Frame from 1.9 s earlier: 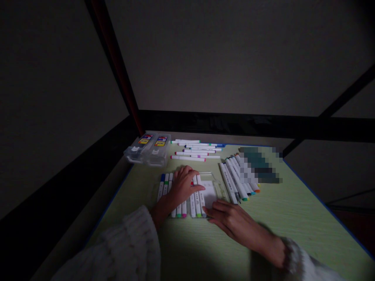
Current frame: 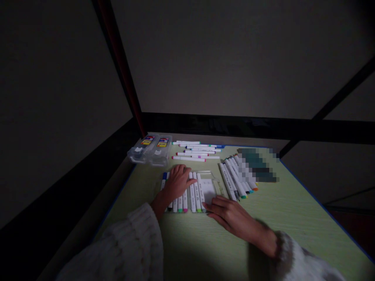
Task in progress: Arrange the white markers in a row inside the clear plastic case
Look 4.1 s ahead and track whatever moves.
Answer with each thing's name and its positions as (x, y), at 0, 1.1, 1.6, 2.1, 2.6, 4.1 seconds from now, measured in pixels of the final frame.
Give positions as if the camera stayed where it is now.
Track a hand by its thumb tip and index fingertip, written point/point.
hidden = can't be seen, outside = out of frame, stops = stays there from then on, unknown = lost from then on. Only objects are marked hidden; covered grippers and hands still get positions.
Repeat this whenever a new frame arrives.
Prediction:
white marker with pink ends: (189, 158) (189, 158) (189, 158) (189, 158) (191, 158) (193, 167)
left hand: (195, 182)/(192, 173) (194, 179)/(192, 173) (193, 180)/(192, 173) (191, 168)/(190, 160) (189, 165)/(188, 158) (190, 166)/(188, 166)

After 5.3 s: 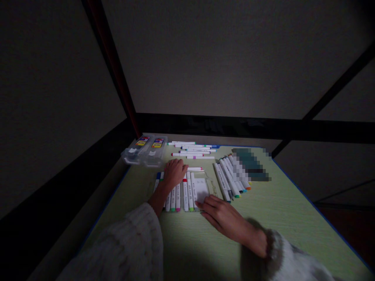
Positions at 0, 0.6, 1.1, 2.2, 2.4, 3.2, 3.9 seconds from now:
white marker with pink ends: (188, 169) (187, 167) (187, 166) (192, 169) (198, 175) (205, 185) (203, 185)
left hand: (186, 166)/(183, 167) (186, 162)/(183, 168) (188, 164)/(184, 166) (194, 169)/(189, 170) (200, 177)/(194, 174) (202, 184)/(194, 179) (197, 178)/(191, 176)
right hand: (202, 213)/(193, 205) (203, 214)/(194, 206) (203, 213)/(194, 206) (205, 211)/(198, 204) (213, 201)/(205, 196) (222, 204)/(204, 195) (220, 204)/(205, 196)

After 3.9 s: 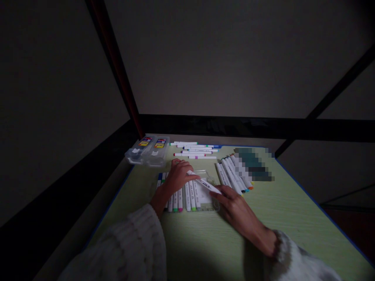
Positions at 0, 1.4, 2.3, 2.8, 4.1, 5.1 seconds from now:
white marker with pink ends: (206, 184) (202, 189) stops
left hand: (200, 178)/(193, 176) (198, 169)/(200, 166) (196, 172)/(203, 168) stops
right hand: (224, 203)/(208, 195) (204, 217)/(200, 204) (204, 216)/(199, 203) (204, 216)/(198, 203) (204, 214)/(196, 199) (204, 214)/(197, 199)

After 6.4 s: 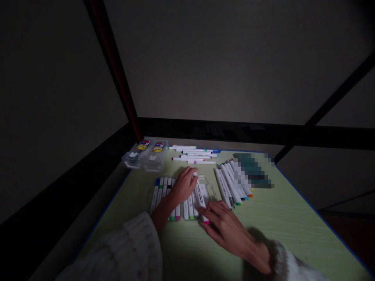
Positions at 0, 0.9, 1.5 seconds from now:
white marker with pink ends: (200, 197) (208, 186) (209, 186)
right hand: (203, 223)/(195, 211) (219, 206)/(208, 198) (219, 205)/(207, 194)

